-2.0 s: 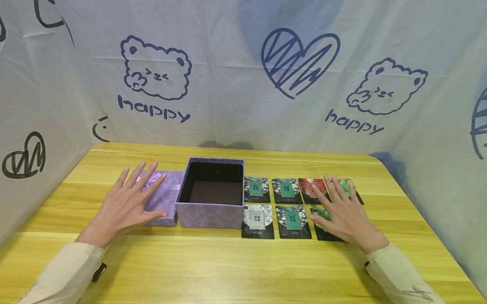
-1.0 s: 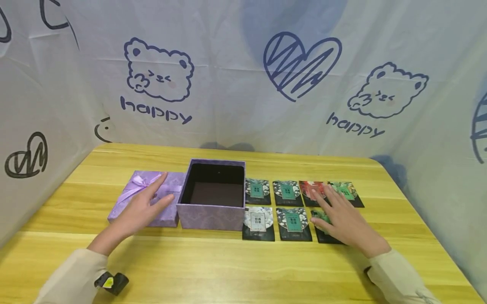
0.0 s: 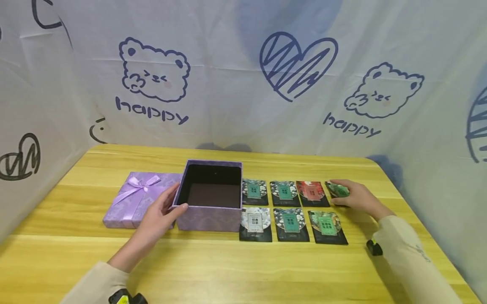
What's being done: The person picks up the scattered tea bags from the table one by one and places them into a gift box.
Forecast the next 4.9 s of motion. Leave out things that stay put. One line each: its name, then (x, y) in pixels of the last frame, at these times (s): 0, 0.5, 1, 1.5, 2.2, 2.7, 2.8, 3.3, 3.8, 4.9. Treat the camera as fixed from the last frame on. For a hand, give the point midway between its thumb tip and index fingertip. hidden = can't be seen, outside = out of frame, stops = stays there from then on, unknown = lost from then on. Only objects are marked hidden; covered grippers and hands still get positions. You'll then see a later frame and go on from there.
green and black tea bag: (340, 193) (342, 194) (342, 193) (343, 193) (344, 194) (341, 190) (340, 190) (321, 190) (299, 192) (264, 166)
right hand: (323, 189) (332, 187) (332, 189) (335, 194) (334, 194) (332, 189) (330, 189) (314, 187) (294, 190) (259, 166)

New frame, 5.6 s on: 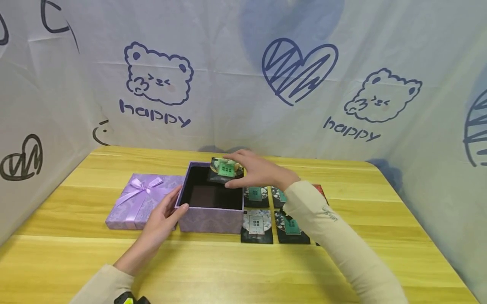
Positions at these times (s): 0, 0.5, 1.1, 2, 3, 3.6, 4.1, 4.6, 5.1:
green and black tea bag: (225, 171) (208, 176) (204, 184) (206, 200) stops
right hand: (223, 169) (207, 176) (203, 182) (204, 182) (239, 183) (269, 192) (288, 203) (303, 211) (314, 220)

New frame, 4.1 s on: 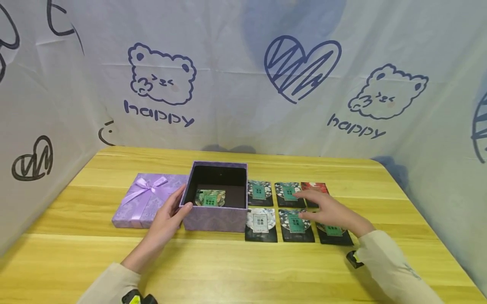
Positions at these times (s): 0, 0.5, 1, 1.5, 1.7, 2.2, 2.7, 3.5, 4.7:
green and black tea bag: (333, 231) (333, 231) (333, 231) (331, 228) (331, 229) (331, 229) (330, 229) (324, 225) (294, 210)
right hand: (291, 202) (307, 209) (318, 219) (323, 224) (323, 225) (323, 226) (321, 225) (316, 219) (289, 206)

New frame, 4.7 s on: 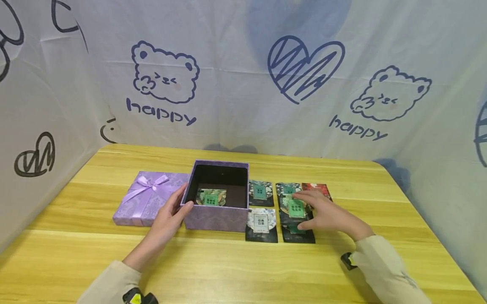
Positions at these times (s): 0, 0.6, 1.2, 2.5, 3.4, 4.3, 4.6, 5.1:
green and black tea bag: (296, 209) (282, 198) (272, 189) (247, 178) (226, 182) (222, 199) stops
right hand: (290, 206) (277, 196) (269, 187) (244, 177) (224, 180) (224, 182) (228, 179) (247, 177)

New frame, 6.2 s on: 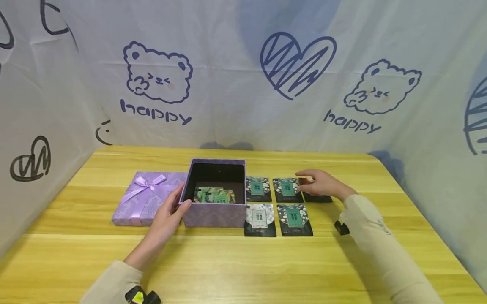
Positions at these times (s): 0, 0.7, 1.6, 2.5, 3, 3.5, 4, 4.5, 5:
red and black tea bag: (314, 190) (313, 190) (311, 188) (309, 188) (304, 189) (298, 190) (285, 190) (274, 181) (251, 180)
right hand: (292, 180) (304, 185) (307, 189) (303, 187) (299, 189) (294, 190) (282, 190) (271, 183) (250, 180)

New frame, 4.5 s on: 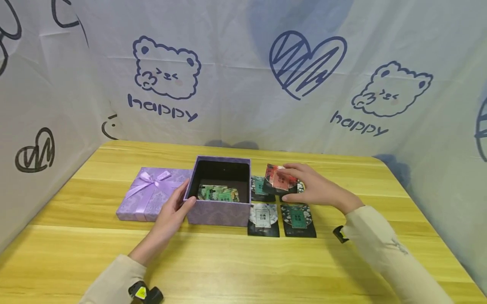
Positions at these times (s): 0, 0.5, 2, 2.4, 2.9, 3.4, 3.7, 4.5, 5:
red and black tea bag: (281, 181) (257, 178) (225, 185) (232, 193) stops
right hand: (277, 183) (255, 179) (224, 184) (224, 187) (235, 179) (256, 187) (270, 193) (291, 211) (294, 217)

